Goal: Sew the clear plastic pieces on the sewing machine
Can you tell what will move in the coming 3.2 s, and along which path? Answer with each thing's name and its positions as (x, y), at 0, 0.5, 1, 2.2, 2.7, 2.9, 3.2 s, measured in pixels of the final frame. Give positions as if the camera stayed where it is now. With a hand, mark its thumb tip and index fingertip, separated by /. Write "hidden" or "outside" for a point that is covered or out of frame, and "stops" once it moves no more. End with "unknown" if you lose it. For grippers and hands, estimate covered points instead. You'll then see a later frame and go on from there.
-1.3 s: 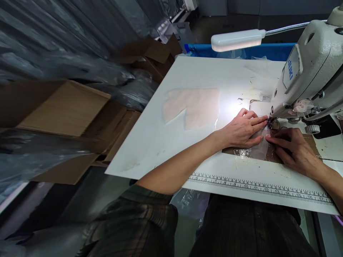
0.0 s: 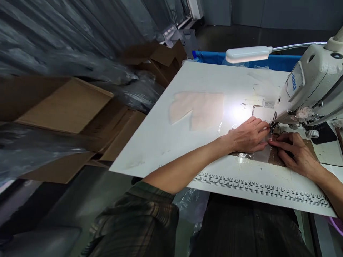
clear plastic piece: (263, 138) (262, 136) (263, 133) (262, 125) (262, 117) stops
left hand: (267, 141)/(266, 133) (264, 148)/(265, 140) (265, 143)/(262, 141) (263, 149)/(263, 140) (263, 146)/(264, 134) (264, 145)/(264, 133) (264, 144)/(266, 131)
right hand: (279, 148)/(267, 144) (278, 148)/(267, 140) (277, 146)/(267, 138) (277, 147)/(268, 138) (283, 142)/(273, 135) unknown

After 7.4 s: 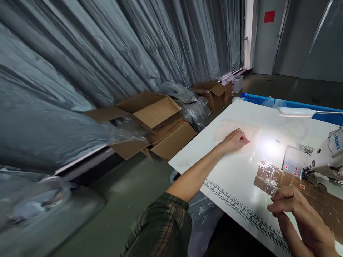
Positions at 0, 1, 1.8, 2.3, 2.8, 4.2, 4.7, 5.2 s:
clear plastic piece: (248, 138) (272, 157) (302, 190) (299, 192) (289, 187) (290, 187) (291, 189) (293, 190)
left hand: (248, 141)/(243, 144) (260, 152)/(268, 148) (294, 188)/(302, 190) (299, 198)/(301, 180) (281, 184)/(282, 163) (280, 177)/(281, 163) (280, 178)/(280, 163) (294, 187)/(292, 184)
right hand: (278, 208)/(267, 208) (278, 170)/(280, 159) (329, 190)/(335, 202) (307, 197)/(305, 192) (309, 202)/(295, 189) (313, 198)/(299, 186) (315, 210)/(298, 200) (314, 209)/(298, 200)

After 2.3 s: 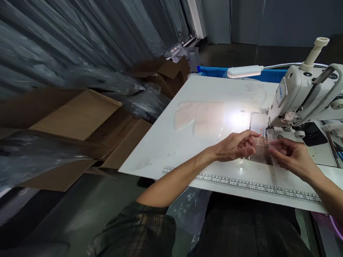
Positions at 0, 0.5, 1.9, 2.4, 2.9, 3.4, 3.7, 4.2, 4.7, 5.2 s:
clear plastic piece: (260, 148) (255, 147) (257, 147) (257, 149) (258, 148) (259, 146) (259, 146) (259, 146) (259, 145) (260, 141)
left hand: (258, 152)/(262, 138) (247, 147)/(248, 130) (247, 143)/(247, 130) (247, 143)/(246, 130) (259, 146)/(258, 144) (261, 139)/(265, 134) (261, 140)/(265, 132) (261, 142)/(266, 134) (263, 143)/(266, 134) (264, 142)/(263, 138)
right hand: (266, 150)/(267, 147) (270, 153)/(261, 147) (273, 149)/(263, 144) (274, 157)/(263, 155) (274, 157)/(263, 155) (272, 151)/(263, 145) stops

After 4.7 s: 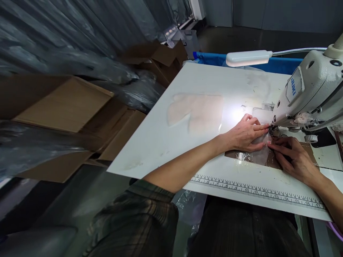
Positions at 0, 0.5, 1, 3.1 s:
clear plastic piece: (261, 145) (262, 141) (262, 138) (260, 118)
left hand: (265, 143)/(270, 133) (267, 143)/(266, 137) (264, 149)/(265, 140) (262, 143)/(264, 134)

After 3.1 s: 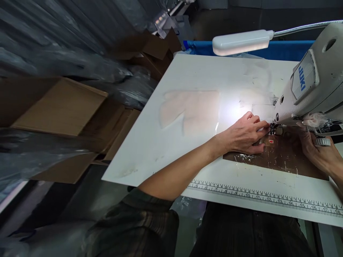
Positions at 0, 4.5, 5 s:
clear plastic piece: hidden (205, 104) (198, 110)
left hand: (264, 143)/(266, 132) (214, 104)/(204, 107) (203, 112)/(197, 119)

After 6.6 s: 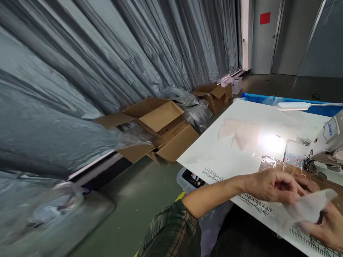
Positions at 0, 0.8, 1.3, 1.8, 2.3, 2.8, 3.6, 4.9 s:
clear plastic piece: (310, 205) (309, 184) (307, 180) (312, 180) (308, 180) (308, 188) (302, 188) (309, 200)
left hand: (305, 207)/(288, 200) (295, 170)/(293, 166) (296, 161)/(288, 159) (297, 151)/(284, 155) (296, 150)/(283, 152) (300, 179)/(303, 182) (305, 177)/(306, 177) (275, 122)/(276, 117)
right hand: (292, 212)/(290, 194) (316, 191)/(316, 190) (316, 178)/(314, 176) (329, 172)/(322, 182) (332, 176)/(322, 182) unknown

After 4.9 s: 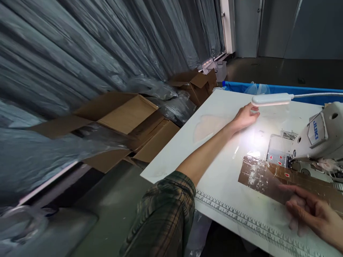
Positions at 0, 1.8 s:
clear plastic piece: (294, 206) (285, 182)
left hand: (259, 115)/(260, 109) (272, 153)/(264, 155)
right hand: (285, 199)/(272, 186) (304, 183)/(301, 189)

